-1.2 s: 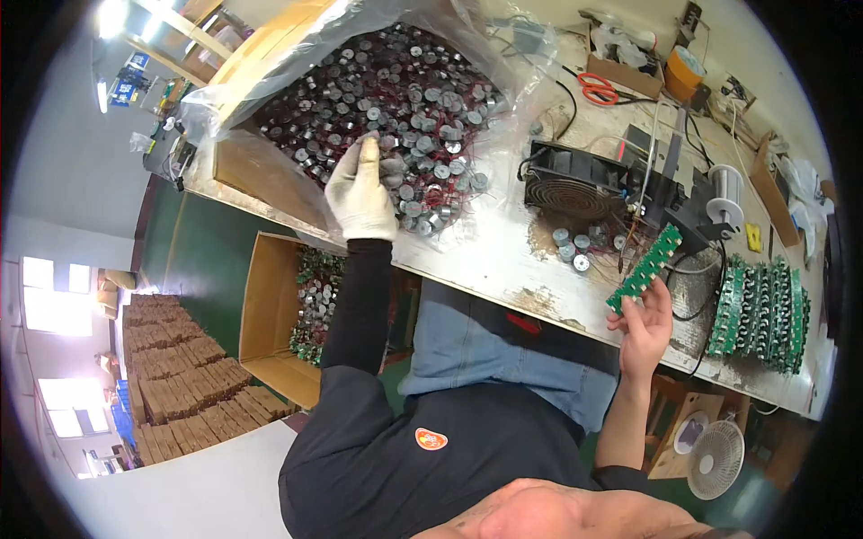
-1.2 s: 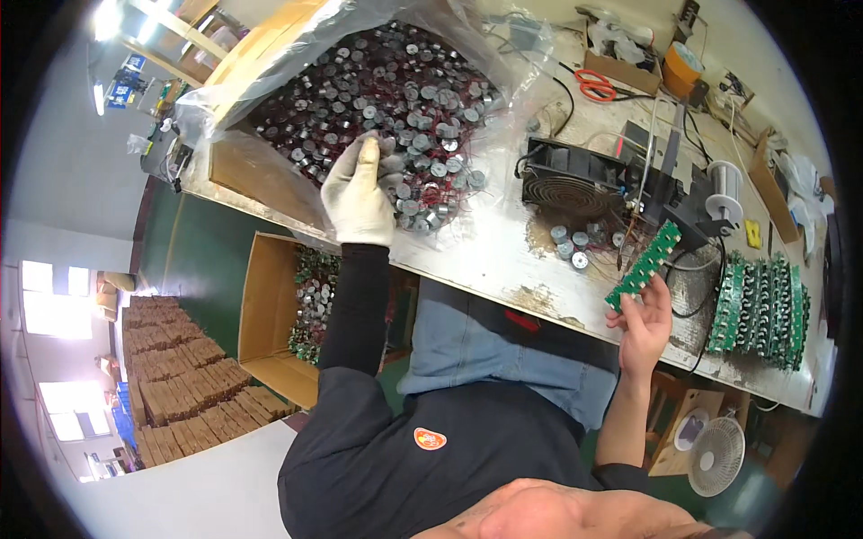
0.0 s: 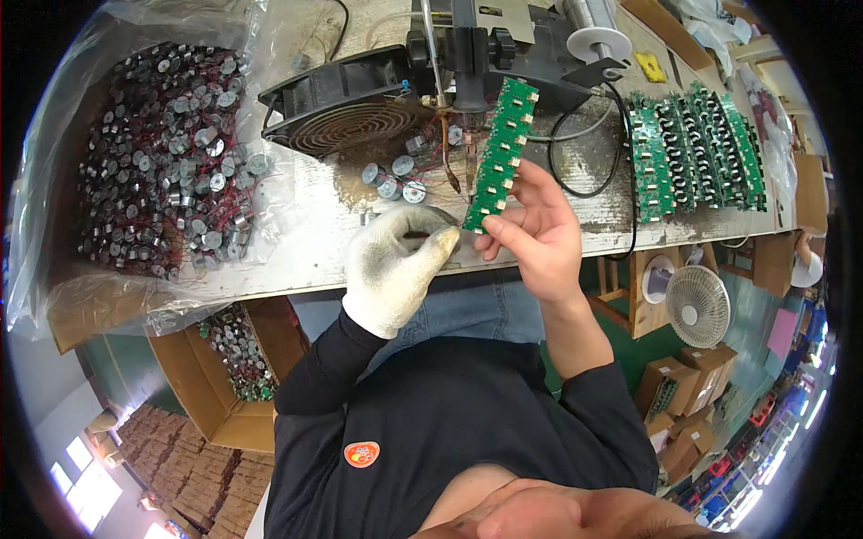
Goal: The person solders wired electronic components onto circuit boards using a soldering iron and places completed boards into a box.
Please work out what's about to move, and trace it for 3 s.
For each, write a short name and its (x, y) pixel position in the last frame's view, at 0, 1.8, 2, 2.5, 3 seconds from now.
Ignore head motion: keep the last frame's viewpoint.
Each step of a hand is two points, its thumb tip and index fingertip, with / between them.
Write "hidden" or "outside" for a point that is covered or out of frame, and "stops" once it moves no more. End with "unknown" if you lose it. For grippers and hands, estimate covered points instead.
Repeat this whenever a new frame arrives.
green circuit board strip: (500, 155) (506, 148) (506, 147) (508, 154) (538, 285)
small round wired component: (368, 218) hidden hidden hidden (493, 251)
left hand: (449, 236)/(446, 232) (447, 220)/(446, 220) (445, 218)/(444, 217) (448, 225)/(446, 226) (494, 294)/(503, 273)
right hand: (493, 226)/(507, 161) (494, 215)/(511, 153) (494, 215)/(512, 151) (495, 221)/(512, 160) (517, 352)/(539, 277)

